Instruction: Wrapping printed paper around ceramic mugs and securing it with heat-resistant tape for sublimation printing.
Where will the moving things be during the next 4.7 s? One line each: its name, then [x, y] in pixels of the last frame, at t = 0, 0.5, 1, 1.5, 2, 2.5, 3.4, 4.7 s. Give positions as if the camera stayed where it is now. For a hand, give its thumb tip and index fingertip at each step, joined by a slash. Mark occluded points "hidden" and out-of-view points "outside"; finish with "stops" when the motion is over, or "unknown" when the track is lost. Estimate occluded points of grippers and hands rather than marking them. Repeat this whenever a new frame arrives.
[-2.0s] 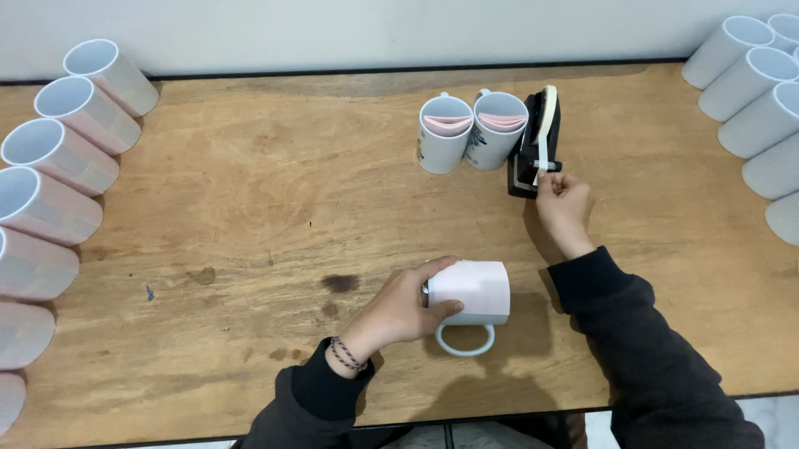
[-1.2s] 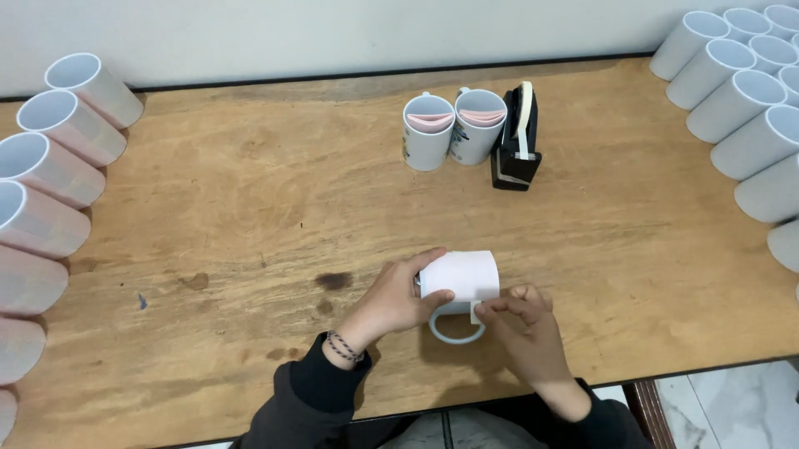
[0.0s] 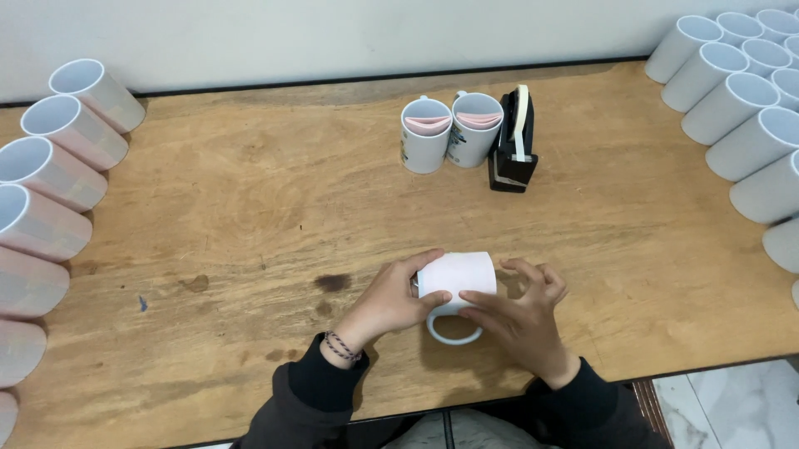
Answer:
white mug wrapped in pink paper: [457, 282] [445, 279] [476, 237] [483, 195] [476, 197] [470, 218] [470, 253] [496, 241]
short strip of tape: hidden hidden hidden [445, 235] hidden hidden hidden [452, 274]
left hand: [450, 294]/[443, 251] [435, 289]/[434, 225] [451, 258]/[499, 127] [457, 263]/[463, 151] [451, 263]/[435, 170] [441, 293]/[420, 171] [417, 318]/[415, 185] [470, 335]/[457, 166]
right hand: [469, 311]/[465, 294] [515, 339]/[479, 216] [506, 293]/[501, 180] [497, 246]/[524, 166] [537, 227]/[509, 133] [529, 224]/[507, 153] [524, 284]/[534, 179] [523, 325]/[524, 128]

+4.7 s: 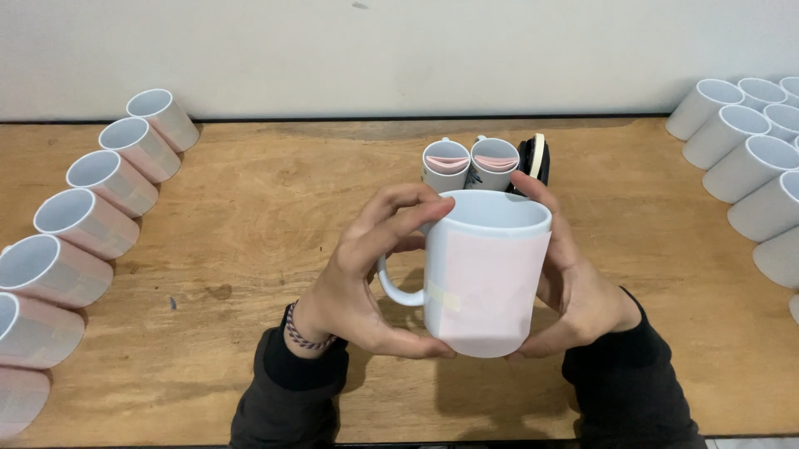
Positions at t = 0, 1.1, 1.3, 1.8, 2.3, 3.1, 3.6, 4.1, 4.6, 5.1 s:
white mug wrapped in pink paper: [484, 273] [492, 266] [490, 269] [461, 256] [356, 317] [369, 319] [252, 243] [211, 300] [223, 296] [229, 298]
left hand: [452, 356]/[449, 205] [400, 197]/[425, 212] [402, 201]/[431, 237] [407, 183]/[392, 227] [429, 228]/[410, 257] [392, 176]/[394, 205] [206, 235]/[248, 270] [208, 292]/[227, 310] [231, 249]/[221, 268] [258, 242]/[259, 249]
right hand: [509, 356]/[520, 176] [503, 315]/[533, 219] [500, 313]/[536, 219] [490, 317]/[510, 189] [453, 375]/[458, 273] [428, 351]/[413, 268] [374, 277]/[375, 223] [277, 266]/[279, 214] [305, 309]/[275, 233] [284, 318]/[263, 250]

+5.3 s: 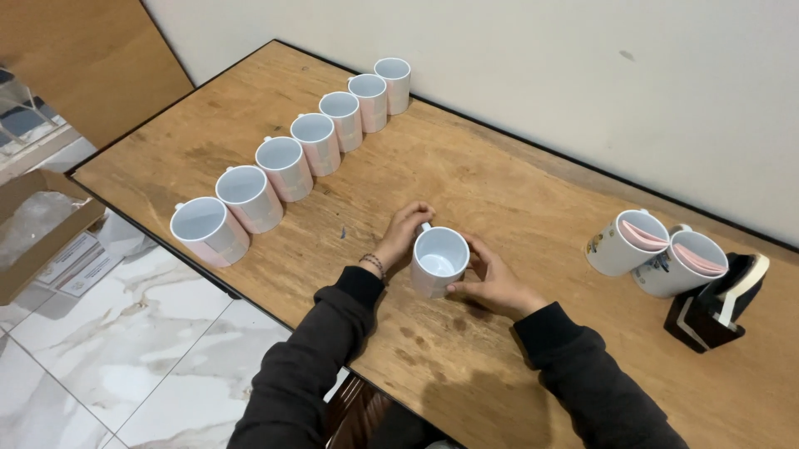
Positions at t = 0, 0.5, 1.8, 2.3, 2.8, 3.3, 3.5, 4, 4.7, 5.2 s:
white mug wrapped in pink paper: [438, 261] [437, 249] [423, 85] [424, 85] [441, 90] stops
white ceramic mug: hidden hidden hidden hidden hidden [773, 166] [773, 166] [768, 189] outside [702, 277]
left hand: [431, 213]/[435, 211] [432, 285]/[410, 248] [422, 112]/[406, 90] [423, 115]/[404, 95] [486, 211]/[489, 212] [602, 222]/[592, 212] [637, 239]/[625, 217] [654, 252]/[642, 216] [645, 301]/[648, 277] [558, 277]/[575, 286]
right hand: [441, 294]/[450, 231] [443, 283]/[460, 238] [420, 98]/[433, 72] [436, 101]/[454, 92] [483, 142]/[486, 127] [683, 238]/[714, 226] [676, 261]/[726, 242] [643, 257]/[700, 233] [630, 303]/[657, 271] [664, 215]/[650, 222]

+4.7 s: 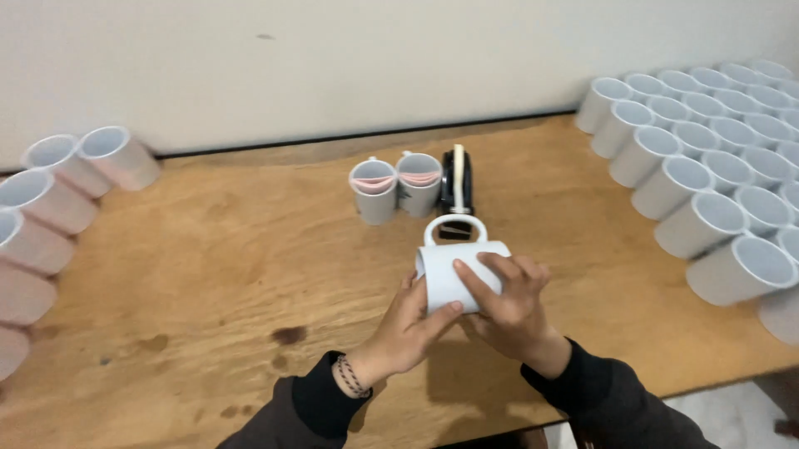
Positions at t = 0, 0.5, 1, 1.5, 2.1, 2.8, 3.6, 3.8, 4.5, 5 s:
white ceramic mug: [462, 276] [434, 296] [454, 300] [461, 301] [488, 311] [486, 314] [503, 303] [498, 303] [504, 299] [512, 298]
pink transfer paper sheet: hidden hidden [465, 201] [471, 195] [520, 333] [470, 335] [477, 349] stops
left hand: [457, 301]/[460, 272] [406, 292]/[426, 293] [423, 313]/[446, 317] [422, 316]/[446, 319] [432, 327]/[461, 328] [445, 340]/[458, 325] [461, 342]/[475, 337] [463, 343]/[475, 337] [465, 343]/[445, 338] [464, 369]/[465, 326]
right hand: [453, 304]/[459, 266] [472, 198]/[470, 206] [474, 200]/[477, 205] [475, 190]/[480, 200] [500, 303]/[490, 305] [493, 361]/[494, 329] [500, 361]/[499, 335] [501, 364]/[499, 333] stops

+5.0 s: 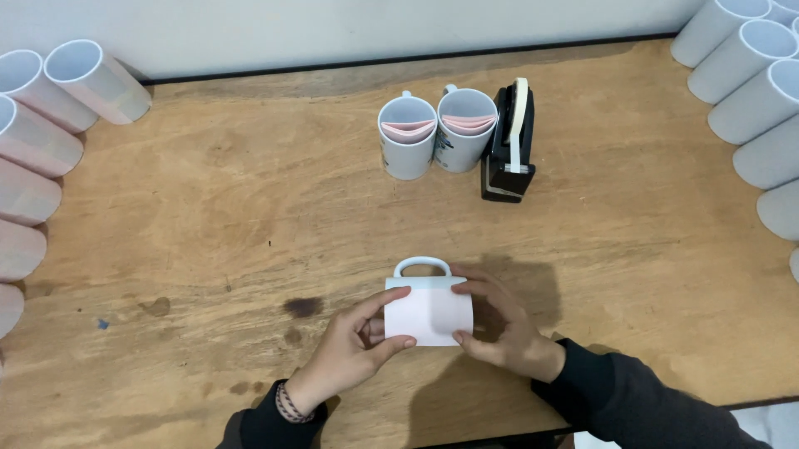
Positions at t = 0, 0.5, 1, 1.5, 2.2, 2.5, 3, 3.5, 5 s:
left hand: [412, 345]/[410, 290] [412, 347]/[412, 294] [413, 347]/[413, 294] [418, 344]/[424, 301] [439, 346]/[442, 301] [440, 344]/[442, 301] [441, 344]/[441, 298] [441, 344]/[440, 298] [429, 350]/[431, 307]
right hand: [453, 336]/[453, 291] [456, 337]/[456, 294] [456, 337]/[456, 293] [456, 337]/[456, 292] [455, 335]/[456, 292] [455, 335]/[456, 290] [467, 339]/[463, 289] [466, 338]/[462, 288] [533, 155]/[528, 168]

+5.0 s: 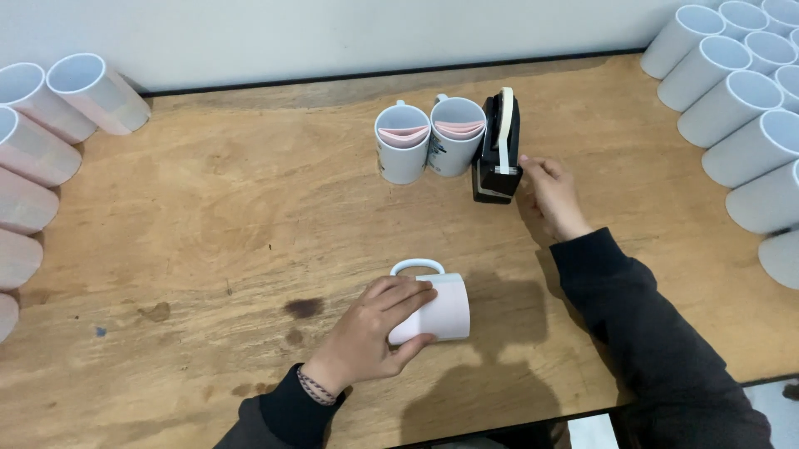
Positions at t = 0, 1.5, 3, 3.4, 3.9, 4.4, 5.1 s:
short strip of tape: hidden [500, 186] [433, 276] [432, 277] [430, 281] [435, 286] [443, 286]
left hand: [434, 336]/[435, 295] [430, 338]/[429, 295] [429, 336]/[417, 302] [431, 338]/[414, 307] [430, 340]/[413, 308] [432, 340]/[415, 307] [436, 337]/[419, 304]
right hand: [523, 156]/[518, 168] [501, 177]/[501, 192] [435, 280]/[436, 285] [433, 287]/[433, 273] [429, 285]/[426, 283] [446, 302]/[438, 281] [461, 343]/[460, 281]

